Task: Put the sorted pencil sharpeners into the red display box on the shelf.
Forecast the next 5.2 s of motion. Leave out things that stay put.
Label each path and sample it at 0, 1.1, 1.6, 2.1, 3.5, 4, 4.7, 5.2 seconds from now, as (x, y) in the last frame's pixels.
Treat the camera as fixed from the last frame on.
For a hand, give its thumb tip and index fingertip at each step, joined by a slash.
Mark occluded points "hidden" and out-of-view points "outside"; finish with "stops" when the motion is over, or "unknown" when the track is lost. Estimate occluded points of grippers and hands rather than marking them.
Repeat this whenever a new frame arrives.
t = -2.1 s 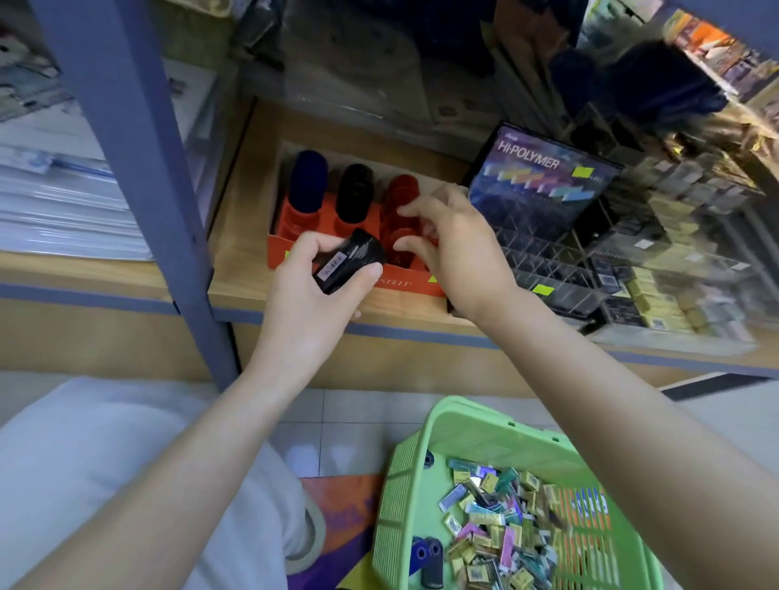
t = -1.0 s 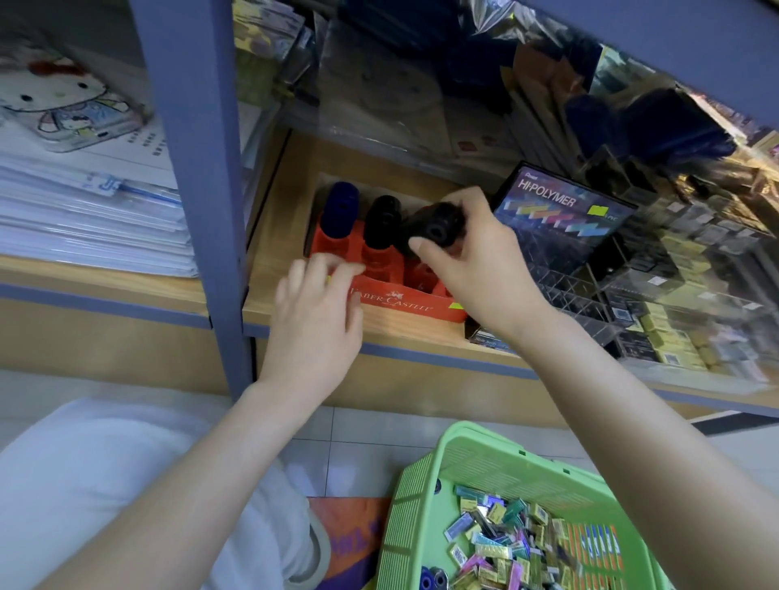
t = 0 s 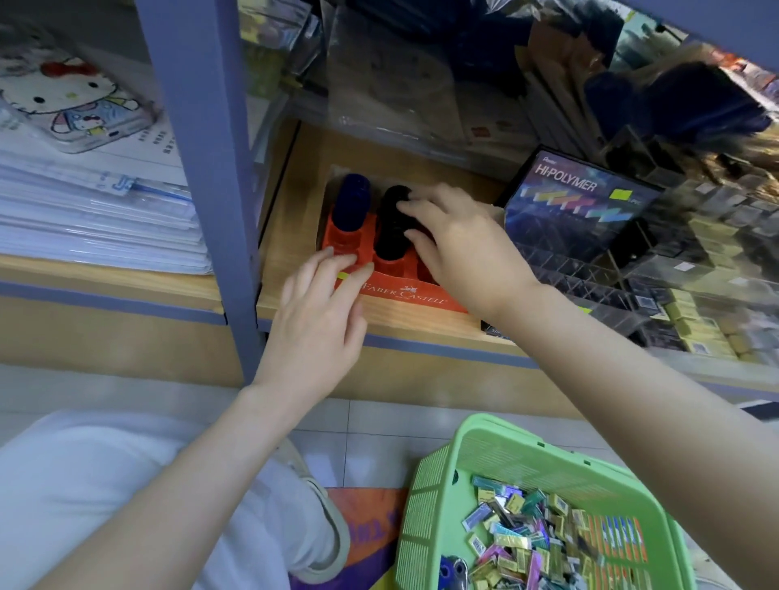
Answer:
blue pencil sharpener: hidden (415, 585) (414, 568) (495, 486) (480, 488) (494, 435) (358, 294) (332, 296)
black pencil sharpener: (458, 576) (458, 576) (458, 576) (458, 576) (510, 484) (530, 429) (420, 222) (394, 247)
left hand: (353, 300)/(363, 265) (469, 431)/(479, 407) (466, 434)/(475, 415) (521, 494)/(517, 457) (495, 476)/(489, 473) (538, 438)/(507, 413) (369, 275)/(361, 261) (351, 278)/(338, 263)
right hand: (413, 225)/(404, 200) (435, 578)/(435, 540) (438, 569)/(433, 562) (518, 484)/(506, 475) (553, 506)/(547, 476) (542, 493)/(578, 425) (422, 225)/(432, 197) (397, 226)/(392, 188)

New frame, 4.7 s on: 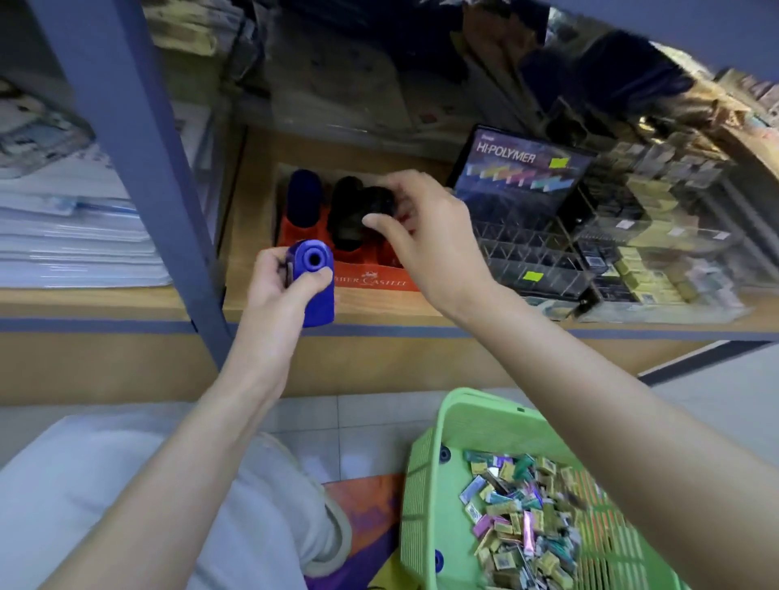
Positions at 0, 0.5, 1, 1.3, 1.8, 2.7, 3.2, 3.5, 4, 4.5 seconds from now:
blue pencil sharpener: (314, 282) (294, 290) (310, 283) (354, 301) (314, 190) (299, 213) (303, 221) stops
black pencil sharpener: (369, 209) (350, 237) (349, 244) stops
left hand: (325, 264)/(315, 251) (308, 270)/(295, 258) (322, 271)/(313, 250) (369, 304)/(364, 281) (296, 265)/(300, 255) (313, 280)/(305, 273) (293, 280)/(292, 260) (377, 387)/(375, 376) (457, 415)/(456, 377) (459, 414)/(456, 383)
right hand: (369, 211)/(375, 184) (348, 216)/(340, 180) (363, 238)/(349, 211) (379, 313)/(373, 278) (327, 193)/(331, 162) (290, 206)/(278, 177) (344, 217)/(338, 191) (465, 384)/(467, 371) (441, 522)/(442, 501) (408, 519)/(421, 524)

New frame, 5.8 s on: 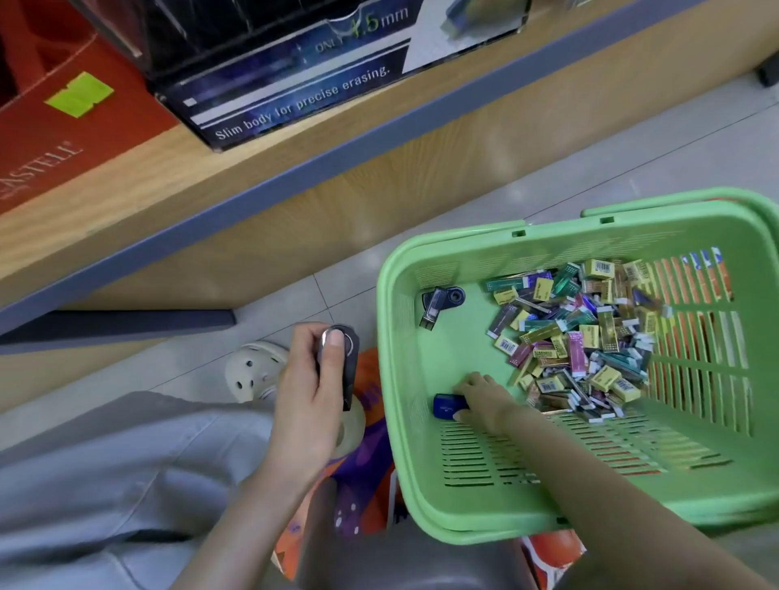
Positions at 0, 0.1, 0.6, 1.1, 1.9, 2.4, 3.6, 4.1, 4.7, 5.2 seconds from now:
black pencil sharpener: (340, 364) (351, 371) (349, 372) (293, 403) outside outside outside outside outside outside
blue pencil sharpener: (452, 406) (453, 408) (476, 327) (362, 403) outside outside outside stops
left hand: (334, 324)/(342, 350) (349, 330)/(353, 352) (357, 347)/(356, 350) (307, 372)/(305, 372) outside outside outside outside outside outside
right hand: (454, 412)/(454, 389) (457, 412)/(453, 393) (472, 327)/(469, 312) (381, 386)/(375, 357) unknown

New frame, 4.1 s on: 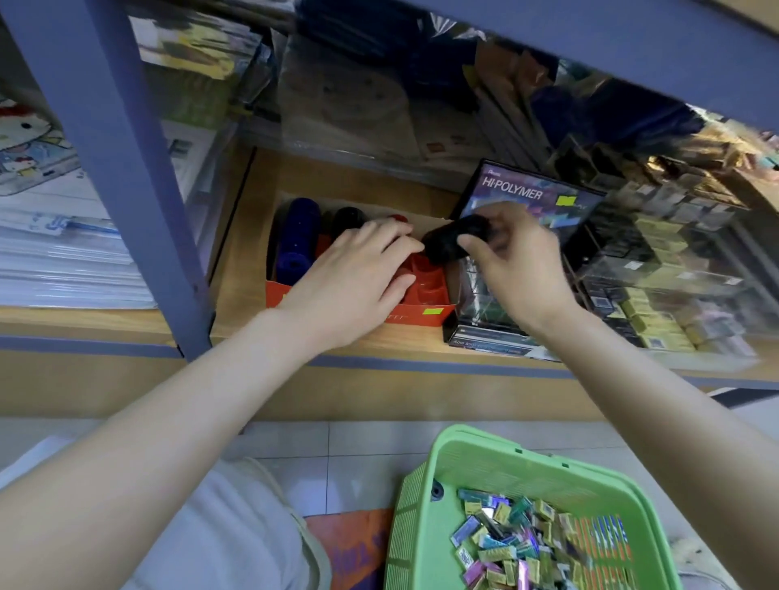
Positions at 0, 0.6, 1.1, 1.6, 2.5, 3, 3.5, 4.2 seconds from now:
black pencil sharpener: (456, 240) (429, 246) (431, 237) stops
black pencil sharpener: (430, 490) (430, 490) (430, 490) (430, 490) (428, 492) (477, 457) (424, 430) (431, 462)
black pencil sharpener: (437, 490) (437, 490) (437, 490) (437, 490) (437, 490) (427, 491) (417, 491) (454, 513)
left hand: (414, 271)/(423, 235) (409, 266)/(418, 243) (393, 278)/(405, 259) (451, 466)/(461, 445) (469, 434)/(465, 422) (476, 444)/(478, 438) (422, 415)/(415, 429) (431, 446)/(428, 466)
right hand: (462, 232)/(473, 212) (432, 238)/(425, 219) (473, 269)/(474, 251) (481, 529)/(476, 503) (428, 490)/(425, 491) (474, 471)/(470, 457) (433, 510)/(431, 477) (455, 524)/(462, 503)

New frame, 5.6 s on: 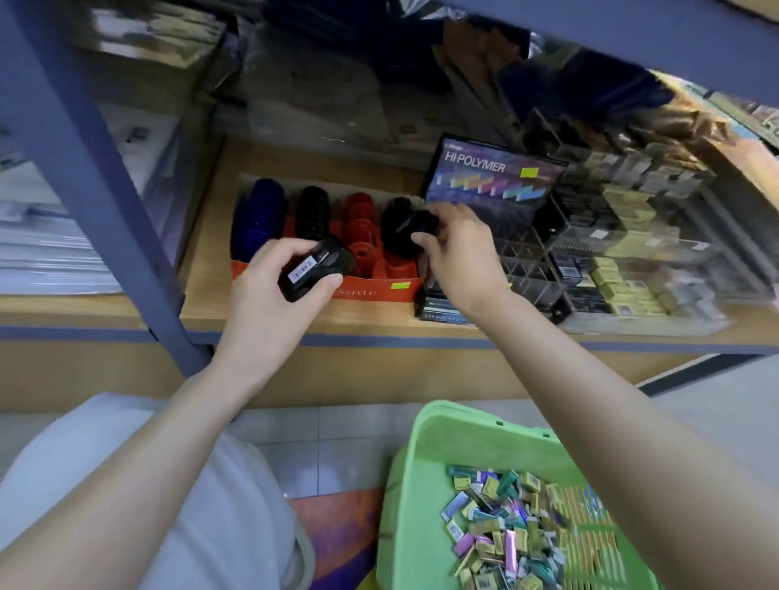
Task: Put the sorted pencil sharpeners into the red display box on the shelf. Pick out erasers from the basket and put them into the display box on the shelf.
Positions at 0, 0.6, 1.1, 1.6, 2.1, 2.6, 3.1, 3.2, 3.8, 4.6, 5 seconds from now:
black pencil sharpener: (316, 269) (345, 255) (394, 288) (401, 246) (401, 257) (406, 258) hidden hidden hidden hidden hidden
black pencil sharpener: (414, 231) (399, 236) (399, 230) (399, 230) (399, 230) (399, 230) hidden hidden hidden hidden hidden
bunch of wrapped erasers: hidden hidden hidden hidden hidden hidden hidden hidden (518, 524) (465, 496) (457, 495)
left hand: (338, 274)/(328, 251) (364, 261)/(343, 240) (401, 304)/(398, 261) (351, 308)/(352, 280) (346, 308)/(350, 281) (412, 404)/(416, 384) (471, 427)/(475, 398) (471, 429)/(468, 403) (491, 478)/(496, 465) (467, 471)/(485, 487) (460, 470)/(477, 485)
right hand: (416, 230)/(423, 205) (399, 215)/(400, 202) (387, 315)/(389, 277) (404, 240)/(408, 219) (410, 254)/(399, 228) (482, 416)/(478, 399) (499, 540)/(523, 504) (489, 547)/(517, 505) (504, 533)/(514, 531) (519, 502)/(536, 479) (500, 498)/(530, 474)

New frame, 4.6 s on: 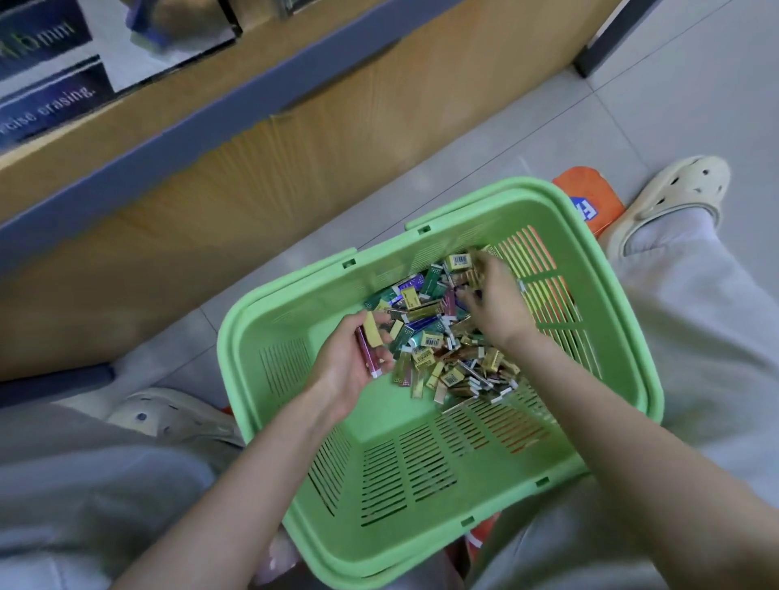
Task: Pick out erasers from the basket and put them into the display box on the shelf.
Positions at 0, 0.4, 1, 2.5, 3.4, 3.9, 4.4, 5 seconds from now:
bunch of wrapped erasers: (369, 344) (362, 345) (380, 342) (191, 115) (315, 46) outside outside outside
small yellow eraser: hidden hidden (479, 289) outside outside outside hidden hidden
slim rose-gold eraser: hidden hidden hidden (324, 80) (419, 54) outside outside hidden
left hand: (363, 313)/(392, 319) (357, 313)/(386, 318) (374, 314)/(398, 317) (277, 66)/outside (393, 41)/outside outside outside unknown
right hand: (457, 294)/(475, 253) (439, 295)/(469, 248) (454, 286)/(454, 272) outside outside outside outside unknown

